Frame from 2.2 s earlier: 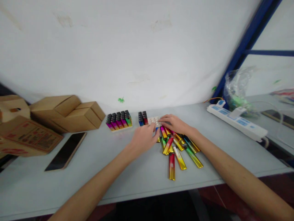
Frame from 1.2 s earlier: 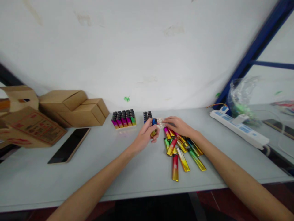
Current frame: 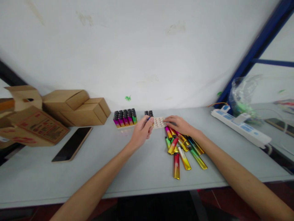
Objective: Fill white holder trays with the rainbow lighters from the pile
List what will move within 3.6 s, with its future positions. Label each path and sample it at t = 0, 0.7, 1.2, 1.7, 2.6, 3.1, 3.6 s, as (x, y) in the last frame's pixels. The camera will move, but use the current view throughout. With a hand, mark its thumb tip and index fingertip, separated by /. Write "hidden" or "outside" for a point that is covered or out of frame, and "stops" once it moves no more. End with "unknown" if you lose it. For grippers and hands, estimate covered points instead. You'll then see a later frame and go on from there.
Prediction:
red and gold lighter: (173, 145) (173, 145) (173, 145) (173, 145) (174, 146) (174, 144) (165, 129)
left hand: (154, 119)/(152, 125) (153, 120)/(154, 117) (152, 120)/(153, 118) (153, 121)/(155, 120) (179, 142)/(169, 146) (178, 144)/(172, 146) (168, 129)/(165, 128)

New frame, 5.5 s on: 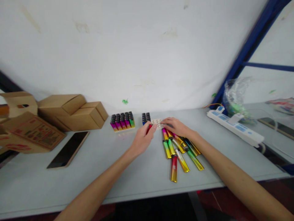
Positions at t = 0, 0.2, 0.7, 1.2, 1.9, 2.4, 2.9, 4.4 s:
red and gold lighter: (149, 128) (148, 117) (150, 106) (151, 115) (152, 116) stops
magenta and gold lighter: (165, 134) (165, 134) (165, 134) (165, 134) (165, 134) (166, 133) (162, 130) (148, 131)
green and gold lighter: (167, 150) (167, 150) (167, 150) (167, 150) (167, 150) (167, 150) (160, 153) (160, 153)
left hand: (156, 125)/(153, 131) (153, 113)/(151, 117) (154, 104)/(150, 103) (154, 113)/(152, 111) (153, 116)/(151, 114) (166, 128)/(161, 133) (166, 129)/(162, 133) (150, 125)/(150, 133)

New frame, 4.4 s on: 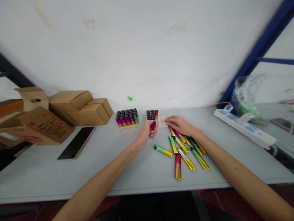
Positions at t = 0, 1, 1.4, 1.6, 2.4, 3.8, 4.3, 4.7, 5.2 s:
magenta and gold lighter: (153, 128) (163, 108) (160, 111) (159, 113) (158, 113) stops
green and gold lighter: (164, 151) (164, 151) (164, 151) (164, 151) (164, 151) (162, 148) (156, 131) (154, 129) (152, 130)
left hand: (154, 122)/(154, 130) (167, 105)/(165, 105) (165, 111)/(160, 108) (164, 111)/(160, 109) (163, 115)/(159, 112) (160, 149)/(160, 145) (166, 124)/(165, 126) (157, 121)/(157, 131) (154, 126)/(152, 134)

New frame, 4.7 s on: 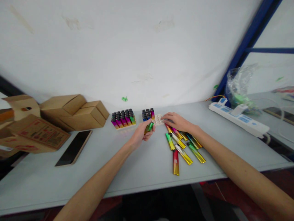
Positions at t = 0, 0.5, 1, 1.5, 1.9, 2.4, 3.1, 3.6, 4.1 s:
green and gold lighter: (150, 128) (149, 129) (147, 122) (153, 110) (152, 116) stops
green and gold lighter: (170, 142) (170, 142) (170, 142) (170, 142) (170, 142) (170, 142) (165, 139) (161, 131) (154, 126)
left hand: (152, 120)/(153, 130) (150, 125)/(148, 133) (149, 113)/(154, 119) (159, 106)/(155, 105) (156, 113)/(154, 112) (157, 112)/(154, 112) (167, 136)/(161, 138) (164, 131)/(159, 131) (162, 123)/(159, 130)

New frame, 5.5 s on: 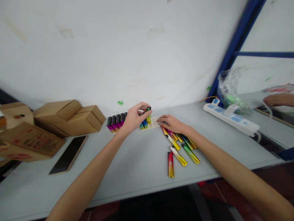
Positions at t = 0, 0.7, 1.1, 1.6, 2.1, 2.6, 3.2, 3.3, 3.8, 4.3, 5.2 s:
red and gold lighter: (171, 165) (171, 165) (171, 165) (171, 165) (171, 165) (171, 164) (153, 133) (153, 133) (149, 135) (145, 134) (144, 131)
left hand: (152, 112)/(150, 109) (151, 118)/(149, 115) (149, 118)/(148, 115) (150, 116)/(149, 115) (150, 117)/(150, 115) (174, 156)/(165, 158) (160, 137)/(154, 135) (160, 136)/(154, 135) (157, 134)/(148, 135) (148, 123)/(149, 135) (144, 121)/(149, 131)

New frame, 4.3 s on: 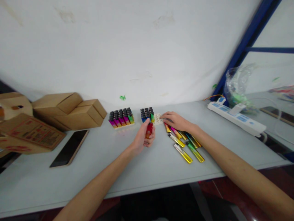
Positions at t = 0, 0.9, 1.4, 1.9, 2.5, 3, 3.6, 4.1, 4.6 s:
red and gold lighter: (149, 130) (147, 127) (151, 109) (151, 115) (151, 117) stops
white and gold lighter: (183, 153) (183, 153) (183, 153) (183, 153) (183, 153) (184, 153) (166, 143) (151, 119) (147, 120)
left hand: (152, 119)/(153, 132) (148, 117)/(153, 127) (157, 106)/(151, 104) (156, 114)/(152, 112) (156, 116)/(153, 113) (182, 155)/(185, 148) (166, 145)/(167, 139) (156, 117)/(152, 112) (154, 117)/(148, 126)

